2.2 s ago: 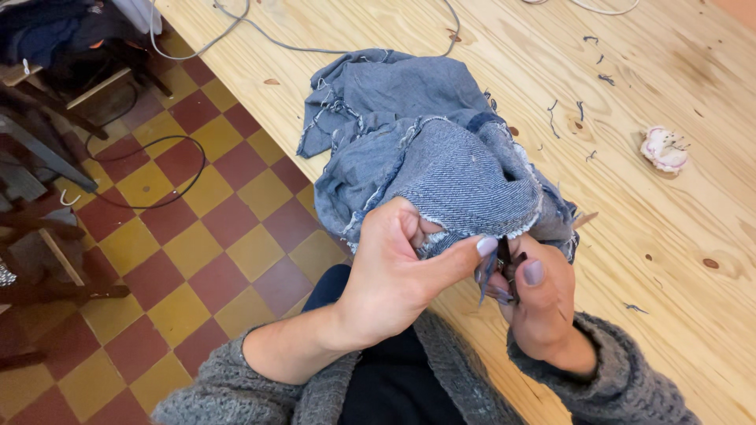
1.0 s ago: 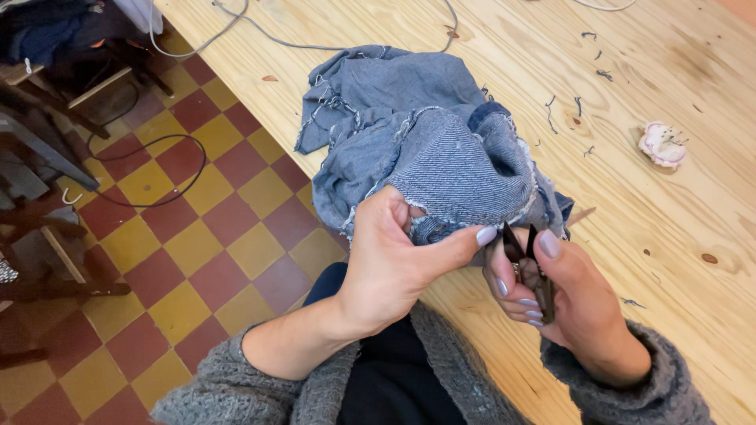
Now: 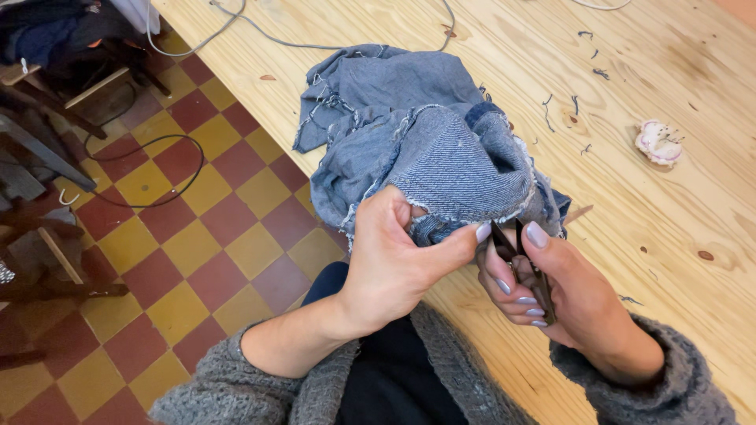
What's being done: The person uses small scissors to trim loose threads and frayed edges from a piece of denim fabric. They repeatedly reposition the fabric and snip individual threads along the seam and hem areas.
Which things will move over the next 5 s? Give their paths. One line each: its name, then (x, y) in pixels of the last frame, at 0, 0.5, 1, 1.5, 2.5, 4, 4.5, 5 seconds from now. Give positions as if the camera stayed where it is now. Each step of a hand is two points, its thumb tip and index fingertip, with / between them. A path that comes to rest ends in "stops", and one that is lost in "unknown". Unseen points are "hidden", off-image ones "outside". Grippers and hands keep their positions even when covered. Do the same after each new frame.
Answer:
small dark thread snips: (524, 268) (509, 267) (506, 267) (531, 278) (516, 283) stops
left hand: (482, 221)/(463, 229) (488, 226)/(482, 272) (486, 228)/(449, 237) (488, 225)/(454, 224) (498, 228)/(481, 264) (499, 241)/(477, 240) (502, 242)/(483, 228) (505, 243)/(484, 241)
right hand: (530, 228)/(508, 287) (525, 248)/(495, 281) (508, 242)/(507, 282) (542, 255)/(514, 296) (536, 254)/(497, 292) (547, 256)/(502, 306) (544, 263)/(496, 302) (548, 263)/(500, 303)

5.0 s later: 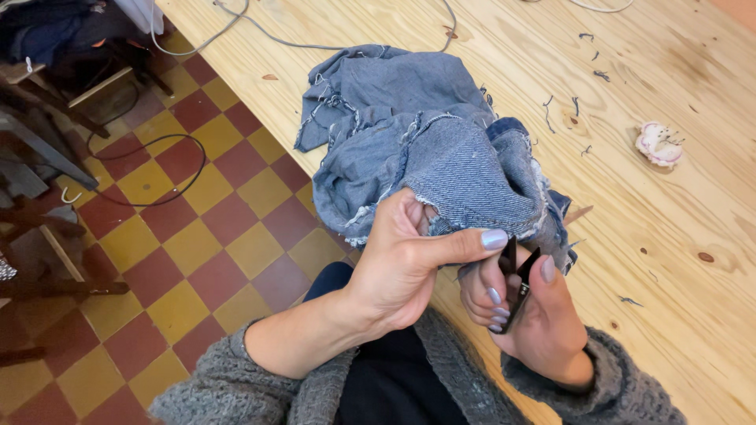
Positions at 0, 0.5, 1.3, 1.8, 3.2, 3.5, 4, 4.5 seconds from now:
small dark thread snips: (515, 283) (505, 266) (521, 294) (522, 291) (512, 272) (606, 304) (529, 310) (528, 326)
left hand: (503, 238)/(482, 237) (503, 218)/(473, 250) (492, 220)/(444, 241) (490, 218)/(451, 237) (510, 223)/(483, 277) (490, 212)/(471, 180) (478, 231)/(470, 200) (497, 229)/(489, 192)
right hand: (545, 259)/(498, 299) (526, 264)/(484, 284) (512, 253)/(493, 307) (517, 251)/(495, 305) (523, 250)/(502, 288) (585, 325)/(556, 277) (507, 245)/(510, 243) (500, 248)/(509, 260)

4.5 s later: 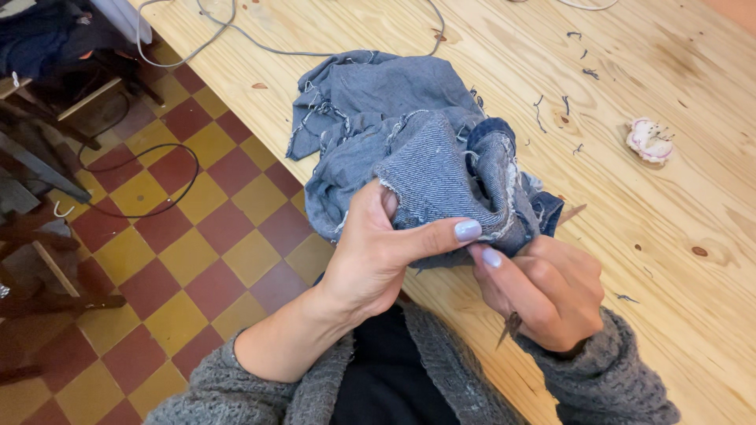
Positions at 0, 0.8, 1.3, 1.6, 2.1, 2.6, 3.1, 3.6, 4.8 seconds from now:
small dark thread snips: (513, 321) (504, 300) (494, 296) (512, 306) (503, 306) (541, 290) (525, 286) (517, 279) (517, 271)
left hand: (475, 226)/(468, 189) (473, 217)/(462, 200) (472, 218)/(461, 197) (469, 224)/(459, 187) (475, 227)/(459, 187) (483, 226)/(466, 178) (484, 228)/(466, 198) (486, 233)/(466, 220) (483, 232)/(465, 220)
right hand: (484, 244)/(492, 256) (495, 233)/(489, 237) (475, 231)/(476, 223) (478, 227)/(484, 235) (492, 235)/(474, 233) (535, 258)/(493, 285) (505, 248)/(482, 292) (502, 251)/(475, 281) (530, 260)/(489, 277)

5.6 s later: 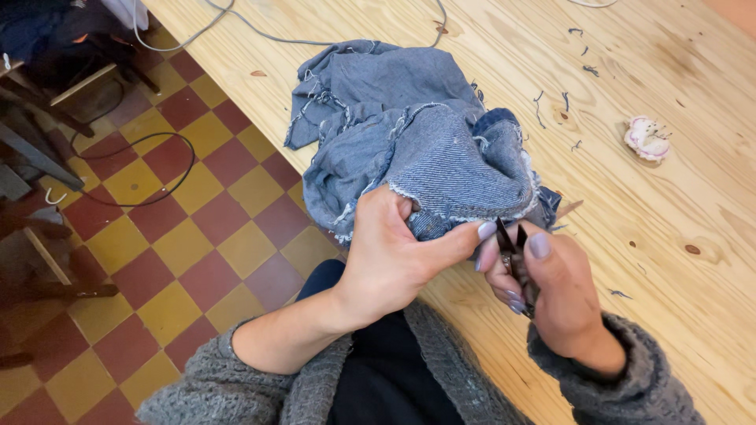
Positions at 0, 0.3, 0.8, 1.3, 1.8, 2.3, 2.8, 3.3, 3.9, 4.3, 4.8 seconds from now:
frayed blue denim garment: (421, 149) (423, 149) (428, 150) (422, 150) (423, 150) (424, 152) (424, 150) (418, 151) (416, 152) (403, 130) (355, 13)
small dark thread snips: (515, 263) (537, 262) (530, 271) (520, 271) (508, 252) (510, 255) (605, 268) (516, 217) (506, 227) (503, 198) (486, 15)
left hand: (489, 215)/(463, 237) (492, 224)/(443, 229) (504, 221)/(487, 266) (497, 224)/(478, 264) (499, 230)/(476, 248) (499, 242)/(484, 224) (473, 224)/(470, 189) (479, 271)/(508, 154) (467, 173)/(456, 178) (437, 170)/(440, 163) outside
right hand: (537, 236)/(483, 268) (562, 241)/(497, 265) (538, 233)/(491, 281) (532, 240)/(486, 279) (521, 259)/(490, 273) (515, 273)/(499, 270) (533, 267)/(562, 215) (477, 197)/(490, 198) (478, 204)/(488, 211) (477, 177)/(486, 175) outside

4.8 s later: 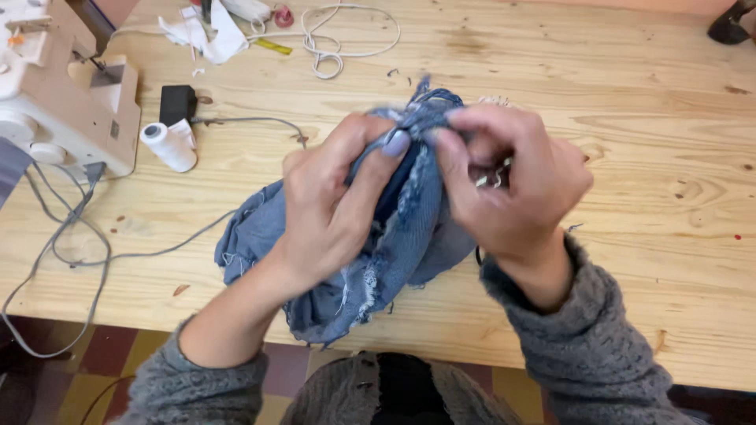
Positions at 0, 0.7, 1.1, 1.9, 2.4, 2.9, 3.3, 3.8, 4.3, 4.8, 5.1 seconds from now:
frayed blue denim garment: (360, 224) (346, 162) (323, 157) (434, 197) (478, 178) (489, 173) (502, 158) (493, 156) (473, 161) (453, 166) (419, 168)
small dark thread snips: (494, 175) (440, 229) (448, 261) (586, 320) (601, 409) outside outside (599, 390) (587, 369) (563, 354) (578, 338)
left hand: (394, 141)/(401, 151) (386, 171)/(388, 182) (391, 147)/(399, 164) (576, 251)/(582, 258) (578, 297)/(574, 308) (541, 343)/(556, 354) (536, 328)/(553, 338) (553, 313)/(561, 322) (556, 276)/(530, 297) (503, 312)/(484, 303) (515, 272)/(497, 276)
right hand: (436, 128)/(458, 118) (417, 194)/(421, 199) (435, 191)/(441, 211) (590, 280)/(602, 273) (629, 406)/(694, 401) outside (532, 408)/outside (574, 342)/(554, 353) (546, 327)/(533, 327) (522, 330)/(506, 330) (530, 289)/(550, 296)

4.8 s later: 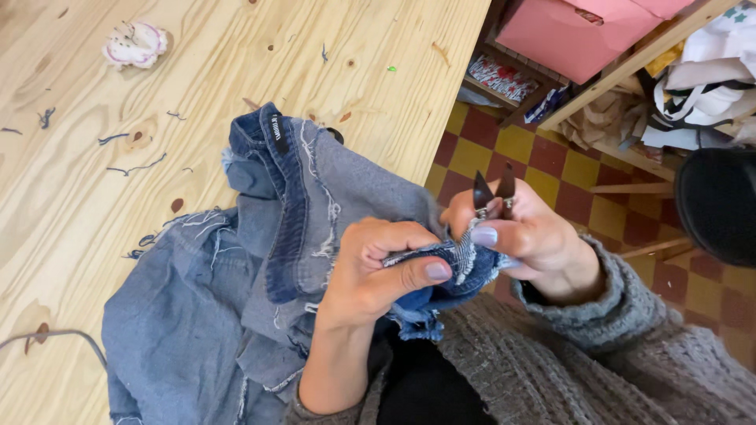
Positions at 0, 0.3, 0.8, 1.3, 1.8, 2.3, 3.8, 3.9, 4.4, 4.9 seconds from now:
frayed blue denim garment: (274, 274) (266, 309) (269, 316) (260, 323) (256, 326) (260, 322) (241, 348) (243, 348) (243, 336) (251, 358)
small dark thread snips: (494, 205) (476, 180) (495, 257) (465, 190) (470, 260) (470, 255) (455, 214) (457, 216) (453, 205) (423, 260)
left hand: (458, 266)/(440, 273) (414, 235)/(410, 246) (430, 253)/(433, 246) (393, 277)/(408, 260) (383, 279)/(397, 264) (393, 277)/(403, 260) (396, 308)/(406, 289) (388, 301)/(403, 280) (391, 273)/(395, 265) (352, 271)/(361, 268)
right hand: (469, 239)/(462, 246) (423, 208)/(430, 187) (458, 226)/(449, 235) (421, 232)/(432, 227) (467, 267)/(463, 289) (474, 263)/(455, 251) (417, 234)/(428, 244) (420, 232)/(435, 246) (420, 218)/(423, 222) (404, 262)/(396, 249)

